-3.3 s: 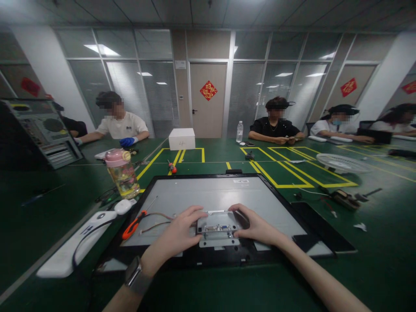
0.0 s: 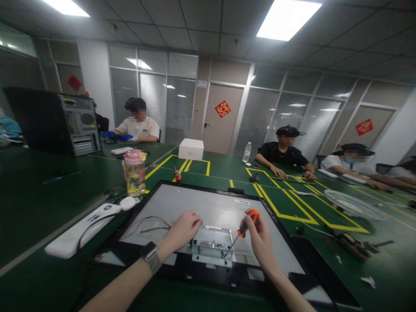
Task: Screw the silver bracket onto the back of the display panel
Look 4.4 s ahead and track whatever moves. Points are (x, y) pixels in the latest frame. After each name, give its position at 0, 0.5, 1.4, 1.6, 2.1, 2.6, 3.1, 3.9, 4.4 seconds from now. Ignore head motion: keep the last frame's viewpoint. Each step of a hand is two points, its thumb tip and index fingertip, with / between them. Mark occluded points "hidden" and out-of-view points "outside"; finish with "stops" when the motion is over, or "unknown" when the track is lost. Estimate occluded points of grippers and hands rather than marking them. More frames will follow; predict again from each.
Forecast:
orange and black screwdriver: (241, 231) (239, 232) (251, 227) (251, 228) (245, 231) (243, 231) (244, 231) (232, 225) (237, 229)
left hand: (199, 221)/(203, 228) (199, 221)/(202, 228) (223, 257)/(222, 261) (223, 257)/(223, 262) (220, 251)/(223, 258) (213, 234)/(217, 238) (210, 230)/(214, 233) (191, 225)/(201, 219) (190, 226)/(200, 219)
right hand: (246, 215)/(246, 216) (243, 218)/(244, 216) (258, 209)/(258, 217) (257, 209)/(257, 218) (250, 214)/(250, 215) (248, 215)/(247, 216) (248, 216)/(247, 216) (235, 204)/(227, 206) (243, 211)/(238, 208)

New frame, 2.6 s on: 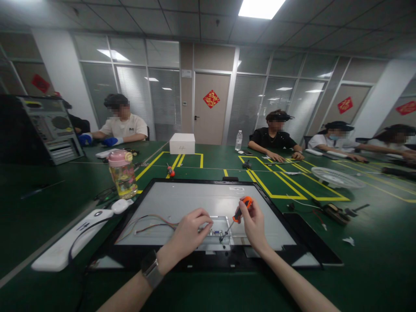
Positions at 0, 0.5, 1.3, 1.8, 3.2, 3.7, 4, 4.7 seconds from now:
orange and black screwdriver: (237, 218) (237, 217) (223, 214) (229, 216) stops
left hand: (209, 224)/(213, 227) (206, 220)/(211, 222) (188, 218)/(198, 211) stops
right hand: (241, 202)/(241, 203) (241, 203)/(241, 202) (227, 193)/(220, 195) (236, 198)/(231, 196) (237, 199)/(234, 194) (241, 197)/(234, 191) (240, 199)/(236, 194) (240, 198)/(236, 195)

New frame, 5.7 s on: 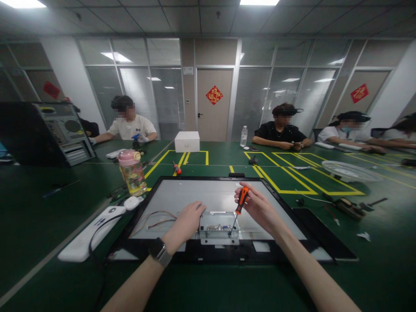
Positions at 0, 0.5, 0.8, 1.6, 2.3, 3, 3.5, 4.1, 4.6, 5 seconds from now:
right hand: (249, 191)/(242, 185) (250, 192)/(242, 188) (248, 196)/(247, 194) (250, 193)/(245, 190) (250, 192)/(245, 193) (250, 193)/(245, 190) (250, 193)/(244, 190) (250, 192)/(242, 189) stops

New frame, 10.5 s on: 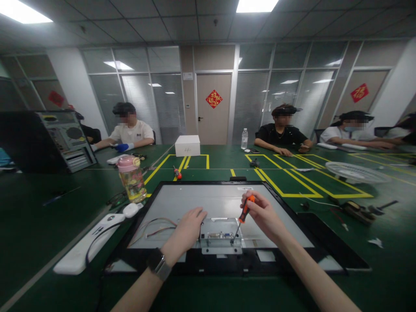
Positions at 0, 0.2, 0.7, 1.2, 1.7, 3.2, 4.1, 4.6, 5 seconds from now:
right hand: (247, 201)/(246, 197) (250, 196)/(245, 194) (251, 197)/(243, 192) (248, 199)/(241, 191) (249, 198)/(240, 190) (242, 199)/(237, 195) (243, 199)/(237, 194) (246, 197)/(238, 190) (247, 196)/(238, 189)

